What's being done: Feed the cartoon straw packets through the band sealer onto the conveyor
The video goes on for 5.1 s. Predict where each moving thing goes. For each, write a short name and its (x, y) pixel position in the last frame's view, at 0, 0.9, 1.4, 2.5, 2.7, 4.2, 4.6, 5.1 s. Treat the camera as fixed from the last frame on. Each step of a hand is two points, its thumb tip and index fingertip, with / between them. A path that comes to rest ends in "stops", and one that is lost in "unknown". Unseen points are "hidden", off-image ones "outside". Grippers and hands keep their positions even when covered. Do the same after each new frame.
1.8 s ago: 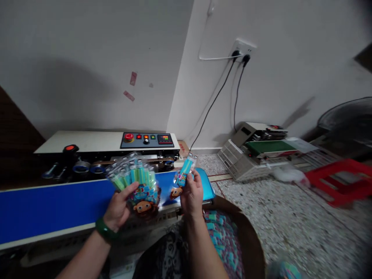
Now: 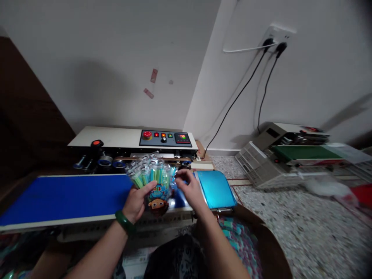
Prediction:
bunch of green cartoon straw packets: (151, 182) (157, 180) (157, 182) (152, 182) (154, 180) (159, 182) (157, 183) (167, 190)
blue cartoon straw packet: (173, 181) (77, 187) hidden hidden hidden hidden hidden hidden
green cartoon straw packet: hidden (176, 180) (177, 185) (194, 183) (180, 181) hidden hidden hidden
green cartoon straw packet: hidden hidden hidden hidden hidden (224, 188) (221, 188) (216, 182)
left hand: (157, 181)/(156, 177) (170, 188)/(169, 177) (169, 188)/(169, 176) (157, 180)/(155, 171) (159, 180)/(157, 170) (166, 186)/(162, 181) (165, 186)/(161, 175) (174, 201)/(171, 186)
right hand: (175, 176)/(178, 172) (174, 182)/(174, 176) (182, 180)/(179, 174) (192, 175)/(195, 174) (186, 170)/(188, 170) (217, 185)/(218, 182) (218, 185)/(217, 182) (214, 179)/(214, 178)

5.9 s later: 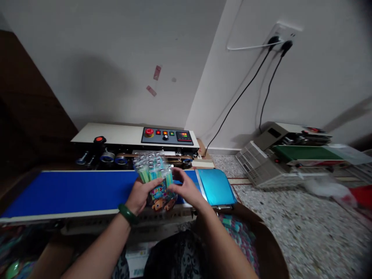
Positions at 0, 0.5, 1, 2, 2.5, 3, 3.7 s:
bunch of green cartoon straw packets: (153, 178) (155, 179) (157, 180) (163, 180) (164, 180) (164, 180) (175, 192)
green cartoon straw packet: (170, 180) (122, 182) (122, 182) hidden hidden hidden hidden
green cartoon straw packet: (169, 186) (196, 185) (185, 179) (92, 182) (92, 182) hidden hidden
blue cartoon straw packet: hidden hidden hidden hidden hidden (185, 170) (197, 169)
left hand: (162, 178)/(160, 168) (163, 178)/(160, 171) (165, 178)/(162, 170) (169, 178)/(168, 169) (170, 179)/(168, 170) (171, 181)/(170, 171) (179, 199)/(184, 186)
right hand: (172, 181)/(173, 168) (197, 175)/(199, 173) (190, 165)/(191, 166) (178, 178)/(179, 180) (187, 174)/(183, 175) (188, 175)/(187, 178) (199, 175)/(201, 175)

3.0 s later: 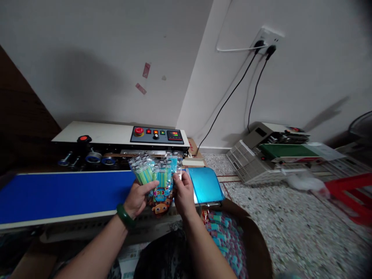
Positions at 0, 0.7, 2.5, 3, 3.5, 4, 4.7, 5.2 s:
bunch of green cartoon straw packets: (152, 180) (162, 191) (149, 184) (148, 185) (145, 184) (141, 183) (150, 187) (140, 180)
blue cartoon straw packet: (174, 169) (187, 167) (192, 181) (189, 183) (181, 179) (140, 181) (46, 186) hidden
cartoon straw packet: hidden hidden (200, 177) (190, 190) (185, 188) (185, 177) (141, 180) (95, 183)
left hand: (159, 180)/(159, 171) (166, 198)/(172, 185) (156, 188)/(157, 171) (155, 188)/(157, 174) (152, 186)/(154, 170) (148, 185)/(150, 170) (154, 192)/(160, 180) (147, 180)/(147, 173)
right hand: (176, 174)/(176, 177) (187, 174)/(189, 173) (200, 171)/(198, 174) (192, 173)/(192, 177) (182, 171)/(184, 174) (187, 172)/(190, 168) (161, 184)/(157, 178) (188, 172)/(189, 171)

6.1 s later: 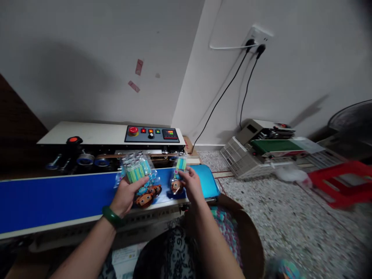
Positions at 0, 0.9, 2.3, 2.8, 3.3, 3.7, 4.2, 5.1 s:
bunch of green cartoon straw packets: (141, 178) (145, 180) (147, 182) (149, 181) (146, 181) (149, 182) (146, 182) (146, 183)
green cartoon straw packet: (178, 177) (124, 179) hidden hidden hidden hidden hidden hidden
blue cartoon straw packet: hidden hidden (186, 174) (167, 176) (167, 176) (167, 176) hidden hidden
blue cartoon straw packet: hidden hidden hidden hidden (186, 176) (168, 178) (121, 182) (121, 182)
green cartoon straw packet: hidden hidden hidden hidden hidden hidden (186, 178) (113, 184)
left hand: (149, 177)/(145, 167) (154, 178)/(151, 169) (154, 177)/(152, 172) (155, 177)/(154, 170) (153, 176)/(150, 171) (156, 176)/(154, 171) stops
right hand: (179, 171)/(181, 168) (182, 168)/(181, 167) (189, 169)/(190, 167) (171, 170)/(169, 165) (188, 168)/(188, 169) (176, 165)/(176, 163) (186, 171)/(187, 170) (186, 172)/(189, 172)

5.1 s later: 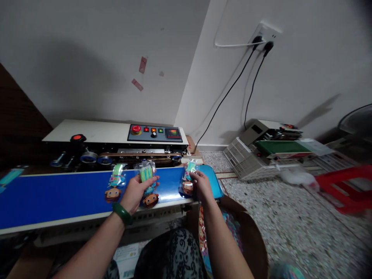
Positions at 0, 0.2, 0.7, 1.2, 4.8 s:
bunch of green cartoon straw packets: (148, 183) (151, 184) (154, 186) (150, 195) hidden
green cartoon straw packet: (188, 178) (180, 177) (136, 177) (136, 177) hidden
green cartoon straw packet: hidden hidden (160, 190) (185, 179) hidden
left hand: (158, 176)/(156, 172) (157, 175)/(158, 173) (161, 175)/(164, 174) (150, 170)/(152, 173) (197, 231)/(194, 218)
right hand: (189, 172)/(192, 173) (182, 169)/(184, 169) (156, 191)/(156, 186) (184, 171)/(188, 172) unknown

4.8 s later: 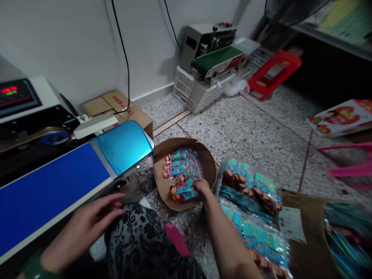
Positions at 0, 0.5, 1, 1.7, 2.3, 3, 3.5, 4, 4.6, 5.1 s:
bunch of pink and teal straw packets: hidden (134, 197) outside outside outside outside outside outside outside outside
pink and teal cartoon straw packet: hidden hidden hidden hidden hidden hidden outside (43, 175) outside hidden
pink and teal cartoon straw packet: hidden hidden hidden hidden hidden hidden hidden hidden (23, 175) (60, 174)
left hand: (123, 211)/(127, 194) (133, 205)/(135, 153) outside outside outside outside outside outside outside outside

